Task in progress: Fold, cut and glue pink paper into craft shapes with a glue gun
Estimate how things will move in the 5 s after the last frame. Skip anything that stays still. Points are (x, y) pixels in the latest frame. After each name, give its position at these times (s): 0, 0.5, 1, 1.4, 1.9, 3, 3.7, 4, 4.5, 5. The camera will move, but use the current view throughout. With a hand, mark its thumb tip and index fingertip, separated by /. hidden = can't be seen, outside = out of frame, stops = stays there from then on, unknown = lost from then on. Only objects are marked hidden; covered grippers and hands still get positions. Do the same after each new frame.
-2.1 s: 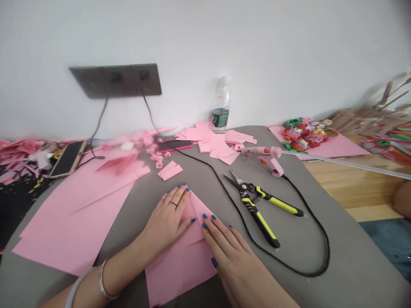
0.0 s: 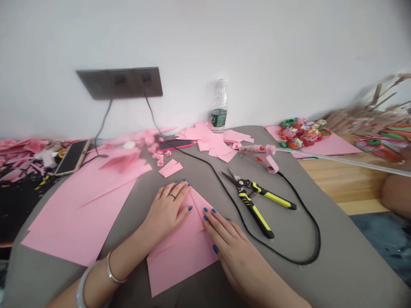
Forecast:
folded pink paper sheet: (192, 240) (192, 242) (192, 242) (193, 241) (194, 242) (196, 241) (203, 250) (200, 229) (193, 208) (195, 201)
left hand: (187, 204)/(190, 187) (189, 206)/(190, 187) (191, 203)/(189, 188) (189, 205)/(189, 187) (190, 205)/(191, 186) (190, 204)/(190, 186) (174, 215)/(171, 217) (162, 212)/(156, 218) (159, 218)/(160, 220) (160, 232)/(166, 222)
right hand: (228, 247)/(200, 222) (219, 247)/(200, 224) (206, 253)/(199, 223) (199, 214)/(191, 195) (195, 230)/(192, 201) (268, 279)/(246, 257) (209, 254)/(190, 251) (200, 259)/(184, 252) (205, 236)/(182, 230) (191, 231)/(180, 227)

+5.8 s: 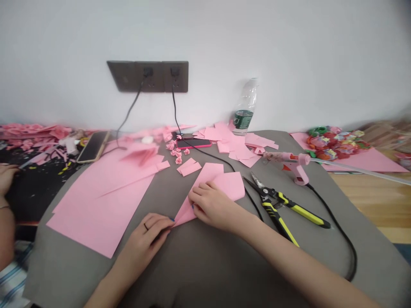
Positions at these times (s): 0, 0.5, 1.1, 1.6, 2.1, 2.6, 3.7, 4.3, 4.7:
left hand: (165, 226)/(173, 224) (160, 236)/(175, 230) (158, 240)/(175, 231) (154, 238)/(172, 233) (157, 231)/(175, 225) (168, 229)/(183, 224) (190, 260)/(189, 221) (194, 260)/(187, 221) (193, 260)/(188, 222)
right hand: (194, 205)/(193, 205) (191, 206)/(193, 205) (192, 206)/(192, 206) (192, 206)/(192, 204) (190, 206)/(192, 204) (189, 206)/(193, 205) (192, 196)/(190, 179) (202, 201)/(206, 197) (201, 196)/(205, 195)

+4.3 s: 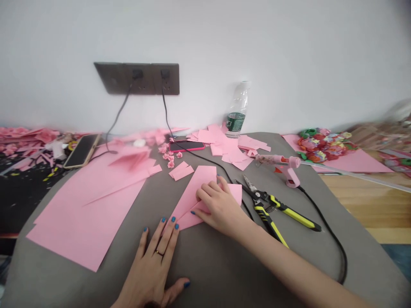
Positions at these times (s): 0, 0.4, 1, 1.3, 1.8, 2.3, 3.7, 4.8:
left hand: (186, 270)/(178, 229) (185, 270)/(179, 230) (187, 249)/(186, 222) (190, 261)/(190, 221) (191, 267)/(190, 223) (192, 265)/(191, 223) (159, 256)/(165, 240) (161, 232)/(167, 231)
right hand: (194, 207)/(198, 202) (194, 201)/(198, 201) (196, 196)/(194, 183) (195, 196)/(193, 175) (189, 254)/(181, 220) (218, 245)/(211, 216) (211, 248)/(195, 226) (211, 252)/(194, 227)

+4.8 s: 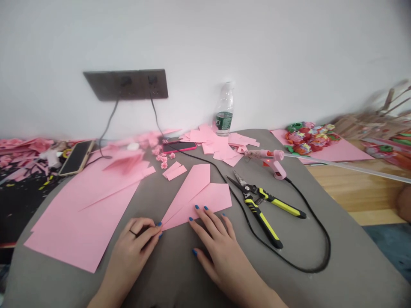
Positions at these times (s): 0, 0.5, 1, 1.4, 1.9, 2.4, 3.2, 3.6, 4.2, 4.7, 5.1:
folded pink paper sheet: (198, 198) (211, 213) (216, 222) (216, 224) (218, 232) (217, 235) (219, 238) stops
left hand: (156, 230)/(162, 229) (167, 223)/(170, 221) (167, 226)/(178, 228) (164, 230)/(177, 231) (171, 217)/(179, 220) (166, 214)/(173, 219) (166, 213)/(170, 220) (171, 213)/(171, 221) (161, 215)/(168, 219) (157, 216)/(167, 220) (150, 227)/(165, 218)
right hand: (205, 246)/(188, 224) (201, 266)/(192, 238) (222, 230)/(217, 238) (223, 237)/(212, 239) (205, 212)/(202, 213) (210, 208)/(211, 216) (215, 223)/(196, 215) (206, 221)/(194, 218) (200, 247)/(186, 219) (200, 263)/(186, 220) (200, 262)/(186, 219)

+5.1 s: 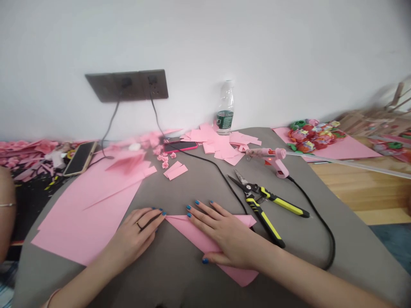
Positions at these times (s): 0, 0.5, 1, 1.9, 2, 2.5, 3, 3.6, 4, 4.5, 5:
left hand: (151, 225)/(166, 217) (156, 235)/(167, 217) (155, 233)/(166, 218) (178, 252)/(182, 224) (178, 252)/(182, 224) (183, 247)/(184, 221) (182, 246)/(184, 221) (190, 244)/(186, 219) (187, 244)/(186, 220) (186, 244)/(185, 220) (186, 244)/(190, 220)
right hand: (201, 261)/(187, 218) (202, 260)/(186, 219) (202, 258)/(187, 219) (198, 257)/(187, 220) (197, 257)/(187, 221) (202, 260)/(188, 223) (199, 269)/(189, 224) (198, 257)/(189, 222) (195, 255)/(190, 222) (196, 256)/(191, 224) (197, 270)/(189, 225)

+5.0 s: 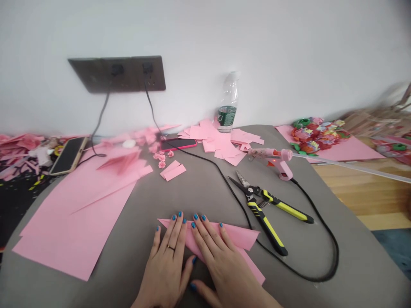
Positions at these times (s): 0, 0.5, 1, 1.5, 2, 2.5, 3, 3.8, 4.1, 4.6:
folded pink paper sheet: (216, 245) (216, 244) (216, 246) (224, 251) (222, 251) (221, 250) (220, 250) (222, 250) (221, 244) (219, 242)
left hand: (183, 250)/(188, 224) (179, 248)/(187, 223) (172, 248)/(179, 222) (171, 251)/(181, 242) (191, 285)/(193, 246) (192, 283)/(189, 243) (177, 258)/(189, 252) (182, 256)/(189, 259) (176, 243)/(183, 249) (166, 253)/(179, 249)
right hand: (196, 277)/(187, 230) (227, 264)/(224, 230) (239, 269)/(241, 232) (224, 279)/(202, 249) (208, 286)/(192, 255) outside/(196, 263) (234, 281)/(217, 276) (198, 256)/(196, 262) (203, 242)/(201, 254) (208, 244)/(203, 249)

